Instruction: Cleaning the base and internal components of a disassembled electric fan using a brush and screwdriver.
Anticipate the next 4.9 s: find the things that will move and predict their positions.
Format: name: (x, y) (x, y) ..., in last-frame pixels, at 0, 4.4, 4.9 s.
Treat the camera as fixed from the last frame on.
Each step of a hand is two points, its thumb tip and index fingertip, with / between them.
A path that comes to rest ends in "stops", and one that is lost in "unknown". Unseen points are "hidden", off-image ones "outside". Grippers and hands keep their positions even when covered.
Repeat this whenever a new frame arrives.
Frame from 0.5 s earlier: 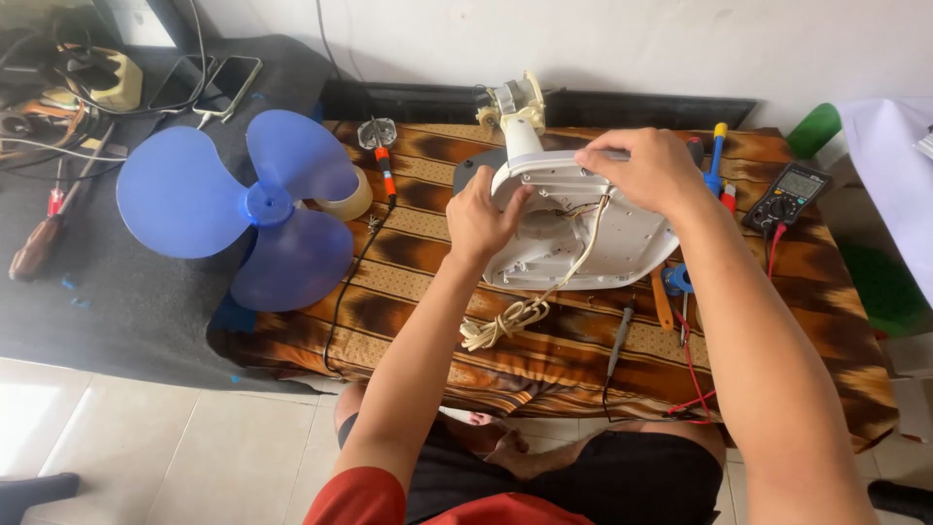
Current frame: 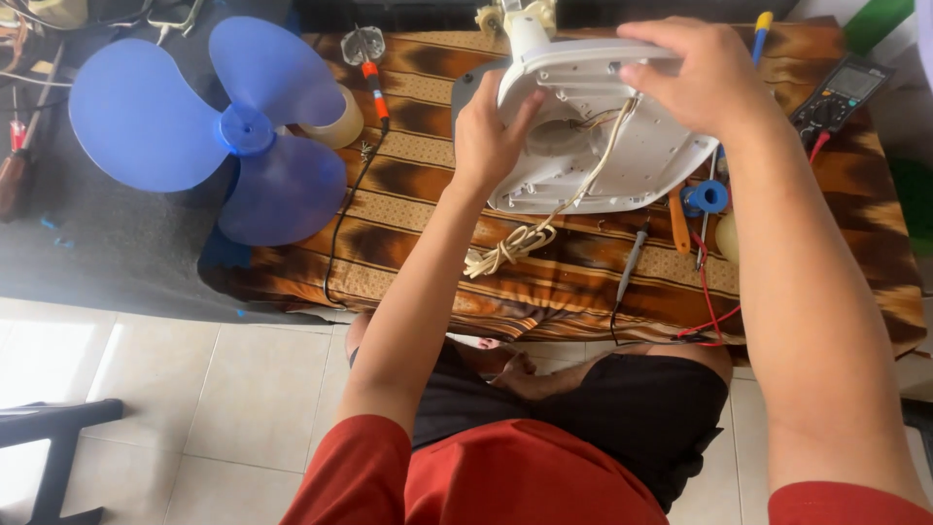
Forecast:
white plastic fan base: (595, 131) hidden (624, 131)

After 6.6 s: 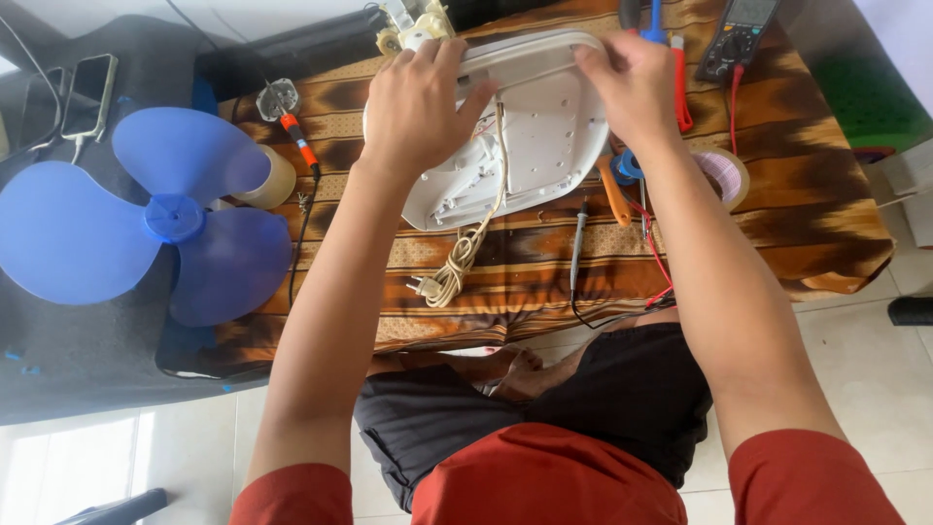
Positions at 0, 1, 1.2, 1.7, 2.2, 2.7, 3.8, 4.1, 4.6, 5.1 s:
white plastic fan base: (503, 134) (478, 138) (483, 140) (485, 139) (463, 142) (465, 144) (475, 136) (472, 134) (457, 137) (460, 135)
left hand: (487, 75)/(457, 63) (516, 30)/(462, 60) (551, 33)/(472, 46) (552, 28)/(494, 46) (541, 68)/(494, 65) (493, 45)/(473, 69) (443, 92)/(376, 67) (433, 92)/(355, 64) (433, 91)/(355, 67) (435, 89)/(370, 80)
right hand: (577, 46)/(575, 58) (570, 124)/(574, 84) (575, 147)/(579, 137) (579, 136)/(579, 154) (570, 150)/(561, 169) (576, 131)/(600, 91) (556, 62)/(559, 70) (548, 65)/(552, 64) (511, 41)/(495, 42) (528, 44)/(536, 58)

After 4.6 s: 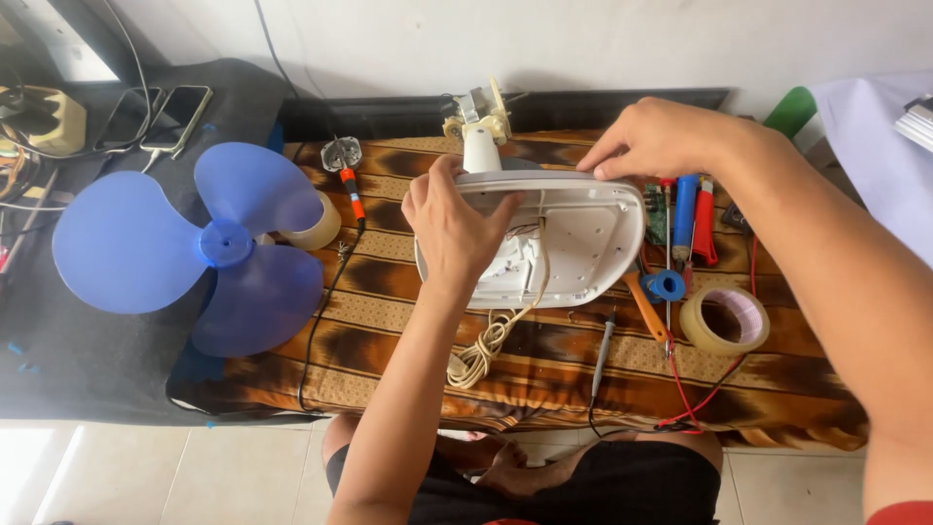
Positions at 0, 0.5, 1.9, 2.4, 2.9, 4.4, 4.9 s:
left hand: (519, 198)/(456, 165) (521, 198)/(469, 179) (515, 198)/(464, 180) (518, 196)/(469, 181) (525, 196)/(475, 177) (610, 247)/(645, 197) (619, 238)/(633, 192)
right hand: (599, 176)/(580, 171) (606, 177)/(608, 189) (655, 214)/(642, 200) (615, 250)/(627, 233) (612, 250)/(624, 231) (640, 245)/(633, 231) (612, 291)/(619, 274)

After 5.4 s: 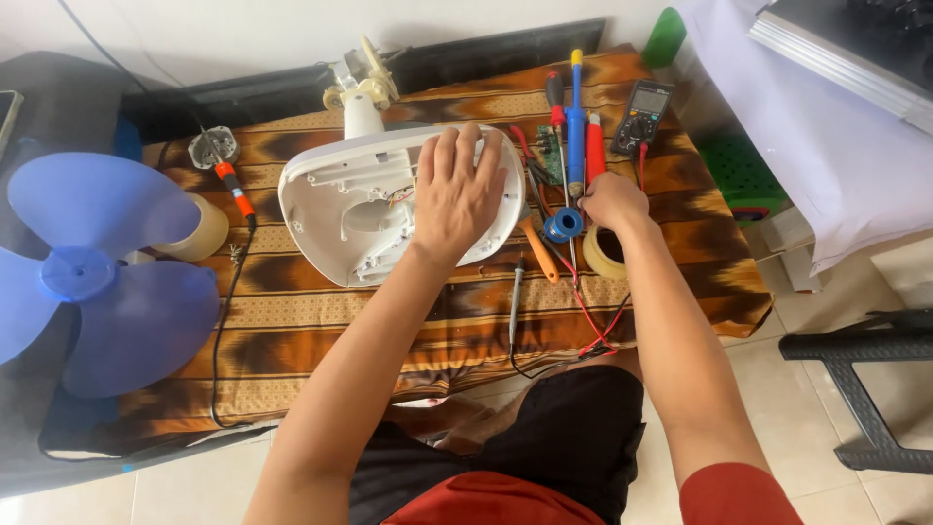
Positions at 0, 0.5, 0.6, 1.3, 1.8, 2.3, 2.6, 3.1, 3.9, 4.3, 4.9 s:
white plastic fan base: (399, 204) (401, 202) (401, 202) (399, 203) (402, 200) (404, 202) (421, 201) stops
small thin screwdriver: (588, 201) (589, 170) (586, 169) (517, 229) (518, 228) (522, 222) (514, 215) (514, 217) (516, 137) (512, 119) (510, 125)
left hand: (499, 166)/(494, 132) (493, 174)/(495, 122) (494, 173)/(495, 122) (495, 154)/(495, 122) (493, 149)/(494, 129) (489, 147)/(491, 129) (416, 161)/(409, 119) (390, 159)/(351, 134) (389, 154)/(340, 123) (390, 154)/(330, 118) (388, 152)/(353, 141)
right hand: (581, 203)/(584, 200) (585, 185)/(592, 177) (584, 185)/(590, 178) (521, 241)/(512, 240) (523, 235)/(517, 240) (526, 228)/(530, 220) (516, 233)/(519, 210) (518, 231)/(523, 212) (485, 135)/(497, 121) (490, 136)/(498, 126) (494, 137)/(504, 128)

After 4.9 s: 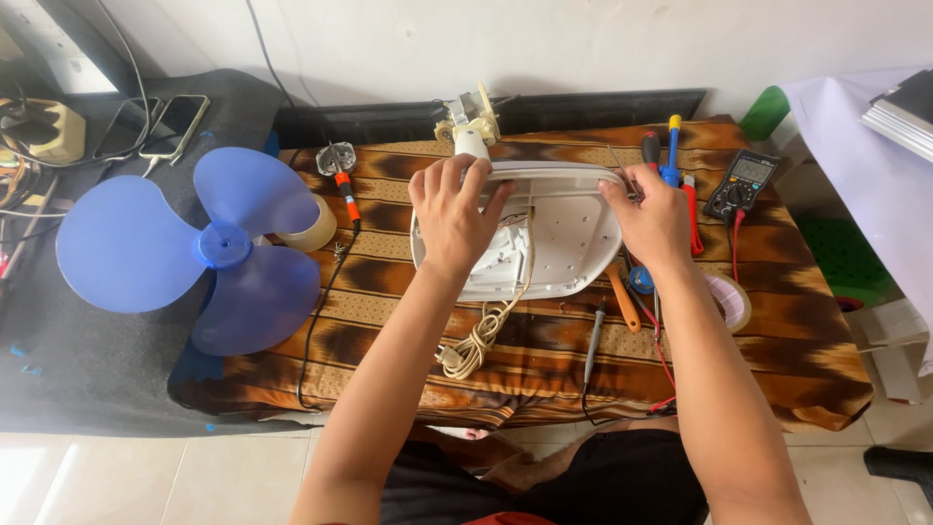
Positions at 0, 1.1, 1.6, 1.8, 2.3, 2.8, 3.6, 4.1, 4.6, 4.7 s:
white plastic fan base: (522, 232) (516, 221) (511, 215) (510, 209) (517, 223) (511, 216) (520, 229) (520, 227) stops
small thin screwdriver: (625, 176) hidden (581, 157) (581, 171) (586, 167) (575, 157) (630, 196) (623, 201) (623, 184) (624, 182)
right hand: (605, 185)/(614, 178) (626, 164)/(624, 188) (587, 145)/(591, 168) (619, 181)/(612, 184) (600, 163)/(597, 174) (583, 147)/(584, 162) (640, 205)/(633, 200) (625, 211)/(628, 205) (608, 186)/(622, 186) (607, 184)/(618, 179)

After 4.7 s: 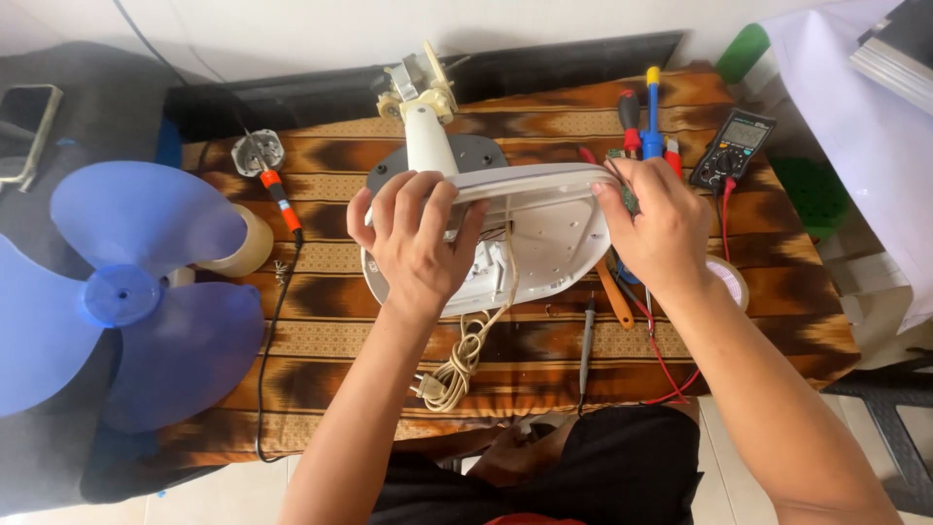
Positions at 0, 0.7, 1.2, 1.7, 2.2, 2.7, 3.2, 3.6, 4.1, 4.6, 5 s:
white plastic fan base: (496, 241) (513, 245) (514, 247) (516, 245) (522, 243) (516, 241) (526, 239) (541, 231) (545, 234) (537, 239) (513, 239)
small thin screwdriver: (620, 179) (628, 237) (633, 270) (607, 283) (615, 248) (628, 252) (656, 210) (649, 216) (635, 248) (564, 308) (559, 312)
left hand: (483, 198)/(452, 191) (504, 197)/(461, 189) (585, 187)/(596, 165) (604, 178)/(608, 174) (607, 175)/(612, 180) (606, 176)/(611, 184) (602, 180)/(610, 174) (604, 177)/(609, 174) (603, 180)/(607, 178) (609, 179)/(616, 178) (598, 179)/(611, 179)
right hand: (599, 182)/(612, 176) (607, 188)/(622, 157) (626, 283)/(620, 262) (610, 292)/(604, 272) (608, 239)/(617, 232) (605, 235)/(614, 240) (667, 221)/(652, 208) (664, 226)/(645, 228) (646, 264)/(634, 263) (571, 320)/(563, 290) (561, 323)/(561, 286)

